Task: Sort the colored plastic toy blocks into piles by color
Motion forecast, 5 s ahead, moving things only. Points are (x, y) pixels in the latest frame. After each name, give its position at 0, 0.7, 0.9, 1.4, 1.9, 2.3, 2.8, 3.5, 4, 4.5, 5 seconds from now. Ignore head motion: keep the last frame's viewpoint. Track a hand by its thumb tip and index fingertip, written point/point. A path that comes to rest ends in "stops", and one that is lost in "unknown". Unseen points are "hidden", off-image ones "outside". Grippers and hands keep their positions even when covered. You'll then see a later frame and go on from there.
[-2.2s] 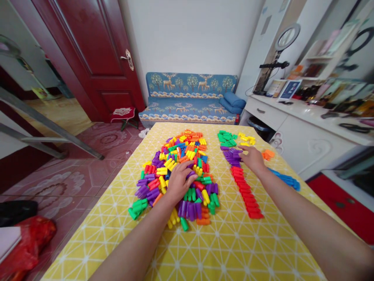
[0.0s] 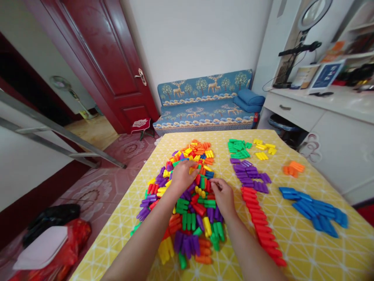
yellow toy block: (193, 169) (195, 177) (201, 182) (200, 201) (196, 197) (195, 195) (259, 154) (252, 151) stops
orange multi-peg toy block: (208, 162) (204, 167) (209, 174) (213, 178) (212, 181) (212, 184) (211, 187) (211, 187) (208, 187) (211, 186) (204, 186)
left hand: (199, 169)/(200, 165) (196, 175)/(198, 172) (203, 178)/(203, 173) (203, 196)/(206, 192) (191, 176)/(189, 169) (195, 179)/(194, 173) (195, 179)/(194, 173) (194, 179)/(193, 173) (192, 180)/(193, 174) (192, 180)/(193, 174) (194, 178)/(198, 176)
right hand: (213, 183)/(210, 181) (209, 184)/(210, 177) (207, 186)/(209, 176) (212, 182)/(212, 185) (198, 196)/(197, 185) (197, 193)/(195, 184) (263, 150)/(267, 150) (209, 178)/(209, 168) (208, 189)/(208, 182) (212, 189)/(214, 183) (206, 191)/(207, 183)

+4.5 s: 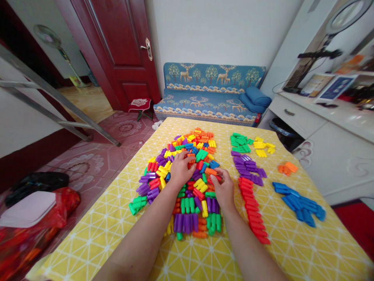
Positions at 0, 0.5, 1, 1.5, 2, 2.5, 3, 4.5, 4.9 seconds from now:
orange multi-peg toy block: (212, 173) (206, 171) (205, 170) (204, 169) (205, 171) (205, 171) (205, 169) hidden hidden
red toy block: (211, 183) (207, 180) (206, 179) (206, 181) (206, 182) (207, 183) (207, 184) (204, 172) (204, 172)
left hand: (194, 164)/(196, 159) (198, 162)/(201, 161) (207, 174)/(209, 167) (203, 171)/(208, 167) (204, 174)/(202, 176) (205, 174)/(200, 177) (204, 172)/(204, 173) (202, 173)/(208, 169) (201, 174)/(207, 171)
right hand: (213, 175)/(215, 170) (208, 175)/(209, 168) (208, 176)/(207, 168) stops

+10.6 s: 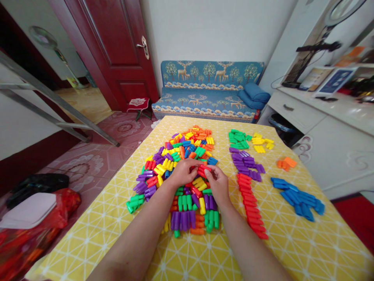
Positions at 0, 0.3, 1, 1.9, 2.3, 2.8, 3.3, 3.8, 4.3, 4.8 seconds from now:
orange multi-peg toy block: hidden hidden hidden (203, 166) (203, 166) (202, 166) (200, 168) (202, 171) (205, 168) (218, 166)
orange multi-peg toy block: (192, 155) (192, 155) (192, 155) (192, 155) (192, 155) (189, 157) (192, 156) (200, 162) (200, 165) (211, 164)
red toy block: (203, 170) (203, 171) (203, 171) (234, 168) (258, 192) stops
left hand: (196, 169)/(205, 165) (196, 169)/(205, 164) (196, 169)/(205, 164) (197, 167)/(203, 166) (197, 167)/(202, 166) (191, 162)/(191, 148) (189, 161)/(196, 155) (198, 164)/(193, 170) (202, 169)/(195, 174) (201, 164)/(196, 172)
right hand: (206, 169)/(205, 168) (206, 170)/(205, 167) (206, 170)/(205, 168) (236, 167)/(238, 163) (263, 191)/(262, 186) (206, 173)/(206, 161) (200, 171)/(202, 164) (207, 168)/(204, 169) (203, 170)/(205, 165) (216, 166)/(217, 163)

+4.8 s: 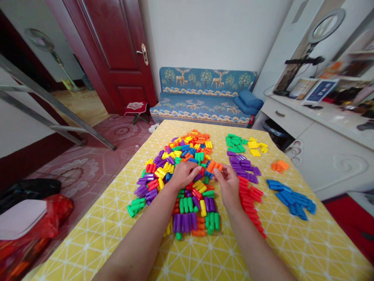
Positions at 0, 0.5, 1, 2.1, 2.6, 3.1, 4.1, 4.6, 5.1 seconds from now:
orange multi-peg toy block: (217, 168) (274, 189) (262, 190) (285, 172) (283, 168) (286, 168) stops
orange multi-peg toy block: (211, 166) (266, 188) (254, 190) (280, 169) stops
small orange toy block: hidden hidden hidden hidden hidden hidden (193, 165) (197, 170) (202, 172)
left hand: (201, 167)/(196, 175) (200, 166)/(195, 174) (200, 166)/(196, 174) (200, 166)/(195, 174) (200, 167)/(195, 174) (196, 163)/(197, 165) (196, 168)/(194, 156) (202, 172)/(202, 162) (203, 173)/(207, 168)
right hand: (215, 168)/(216, 166) (274, 188)/(273, 187) (261, 190)/(260, 187) (290, 169)/(294, 171) (276, 164)/(276, 159) (197, 184)/(200, 169) (199, 186)/(202, 172) (201, 185)/(204, 171) (202, 181)/(206, 171)

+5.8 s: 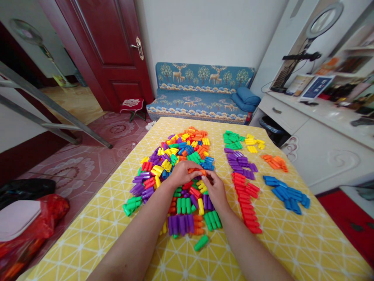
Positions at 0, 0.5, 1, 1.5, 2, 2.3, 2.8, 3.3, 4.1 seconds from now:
small orange toy block: (200, 173) (202, 171) (202, 171) (202, 171) (202, 171) (202, 171) (202, 171) (202, 171) (212, 171)
left hand: (203, 173)/(203, 171) (201, 172)/(203, 169) (202, 171)/(203, 170) (201, 172)/(203, 169) (201, 171)/(203, 169) (201, 171)/(203, 169) (201, 171)/(203, 168) (200, 170)/(203, 169) (197, 166)/(199, 167)
right hand: (203, 176)/(202, 173) (205, 174)/(204, 175) (204, 175)/(203, 175) (204, 175)/(203, 175) (204, 175)/(203, 175) (204, 175)/(203, 175) (203, 176)/(203, 175) (206, 174)/(203, 175) (214, 174)/(215, 169)

